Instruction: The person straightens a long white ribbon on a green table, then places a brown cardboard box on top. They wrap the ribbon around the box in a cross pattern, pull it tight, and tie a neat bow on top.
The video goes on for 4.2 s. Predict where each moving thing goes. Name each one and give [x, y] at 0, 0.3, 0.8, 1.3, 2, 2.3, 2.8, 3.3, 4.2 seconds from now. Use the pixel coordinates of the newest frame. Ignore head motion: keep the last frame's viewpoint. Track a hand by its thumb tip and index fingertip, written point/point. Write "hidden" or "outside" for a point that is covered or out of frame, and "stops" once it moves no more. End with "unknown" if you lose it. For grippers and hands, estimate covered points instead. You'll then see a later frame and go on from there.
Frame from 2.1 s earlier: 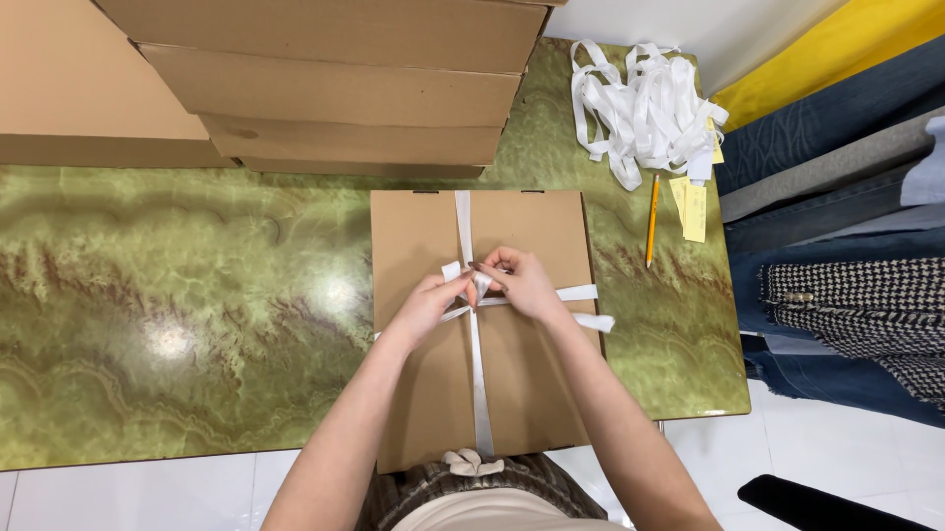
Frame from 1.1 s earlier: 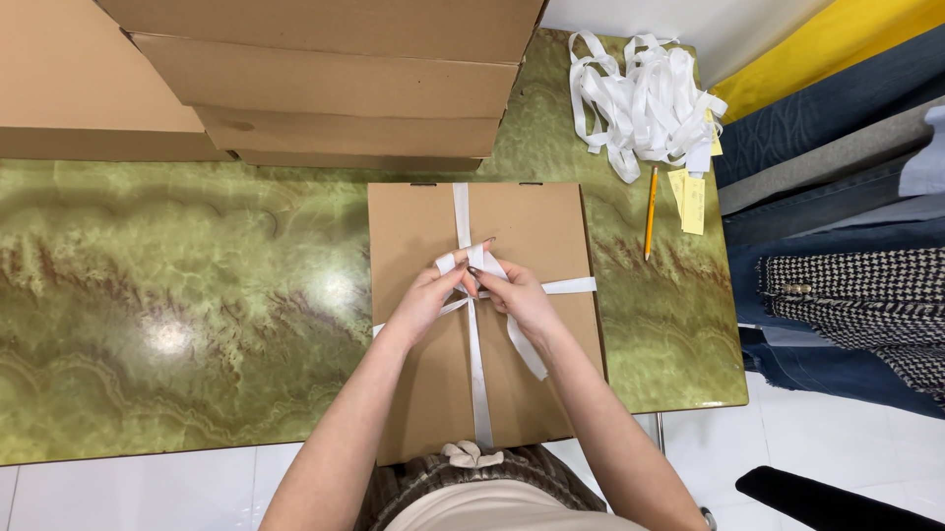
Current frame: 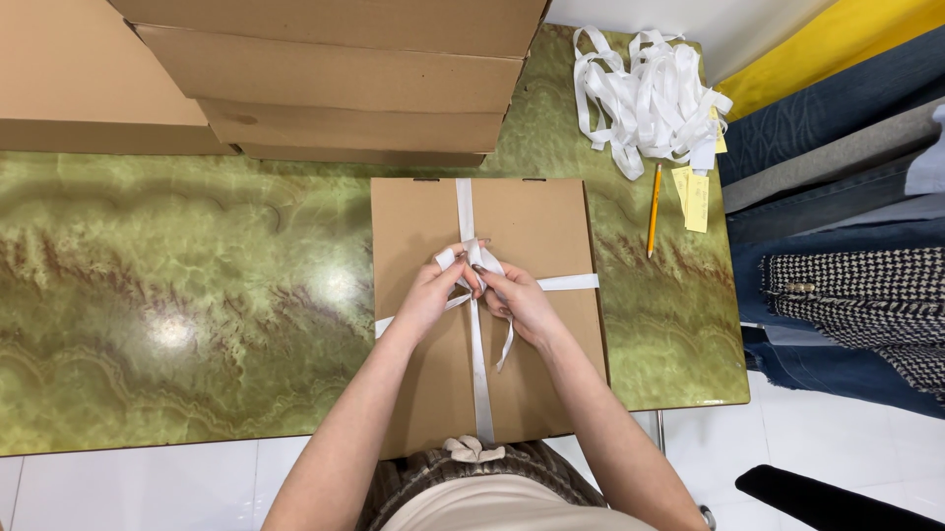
left hand: [470, 255]/[485, 290] [457, 253]/[466, 289] [455, 252]/[447, 289] [474, 257]/[483, 278] [464, 271]/[461, 275] [457, 279]/[460, 280] [467, 281]/[457, 286] [473, 304]/[454, 294] [470, 293]/[474, 292]
right hand: [480, 270]/[474, 274] [489, 269]/[479, 277] [491, 274]/[486, 290] [480, 271]/[473, 284] [475, 286]/[472, 285] [468, 289]/[482, 262] [485, 272]/[482, 273] [486, 264]/[484, 269] [474, 271]/[473, 272]

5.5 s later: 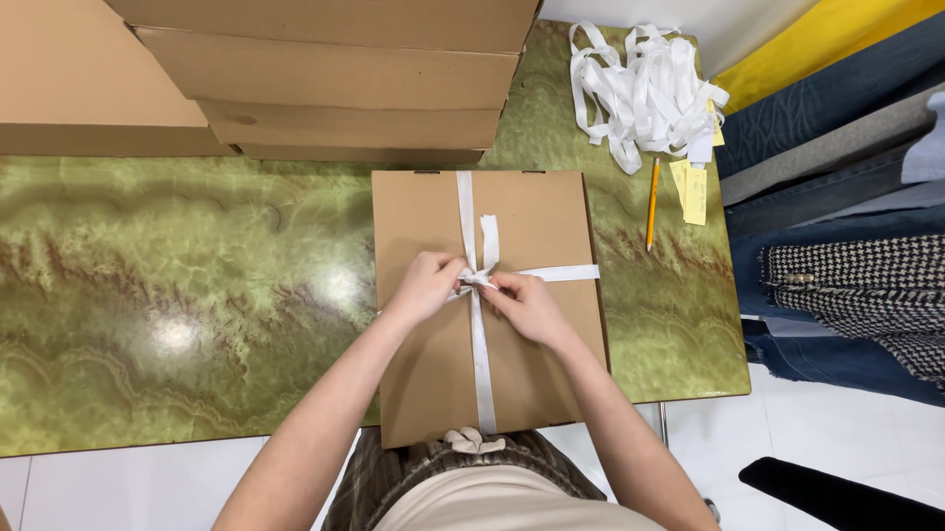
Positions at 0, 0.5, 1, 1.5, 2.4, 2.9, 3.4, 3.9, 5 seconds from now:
brown cardboard box: [486, 298] [486, 298] [486, 298] [486, 298] [486, 298] [486, 298] [486, 298] [486, 303] [517, 313]
long white ribbon: [475, 280] [478, 283] [478, 284] [473, 284] [474, 284] [475, 284] [475, 286] [477, 287] [525, 283]
left hand: [466, 263]/[466, 285] [433, 259]/[433, 277] [423, 254]/[425, 234] [459, 324]/[466, 300] [476, 312]/[479, 287] [475, 312]/[480, 289] [472, 316]/[473, 279] [392, 284]/[373, 275] [414, 245]/[386, 243]
right hand: [483, 292]/[490, 309] [518, 304]/[525, 320] [532, 300]/[535, 287] [480, 277]/[479, 274] [488, 270]/[487, 271] [489, 264]/[490, 265] [527, 245]/[542, 226] [566, 282]/[581, 287] [636, 255]/[689, 235]

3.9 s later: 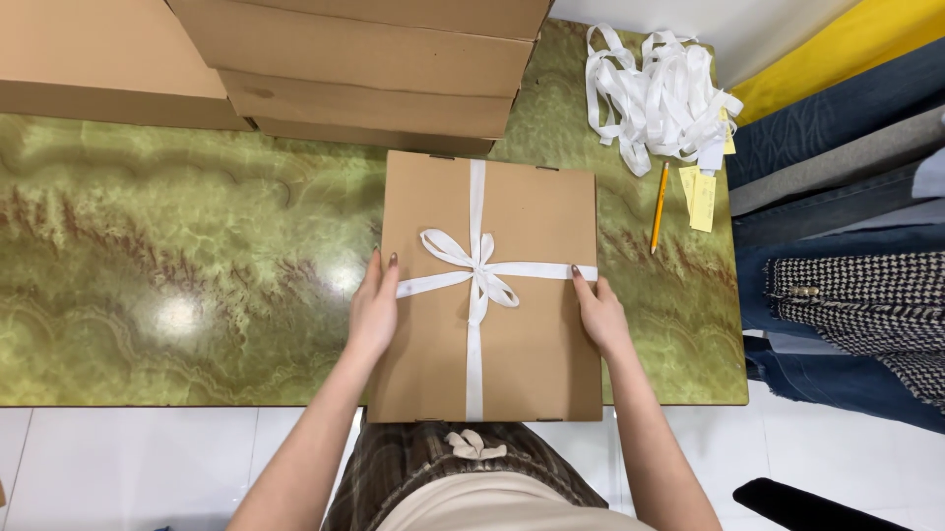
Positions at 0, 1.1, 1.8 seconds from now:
brown cardboard box: [487, 285] [517, 297] [502, 276]
long white ribbon: [480, 270] [528, 269] [524, 246]
left hand: [396, 257]/[378, 250] [420, 219]/[394, 218] [388, 232]/[350, 242]
right hand: [569, 271]/[584, 280] [640, 246]/[695, 231] [607, 230]/[626, 228]

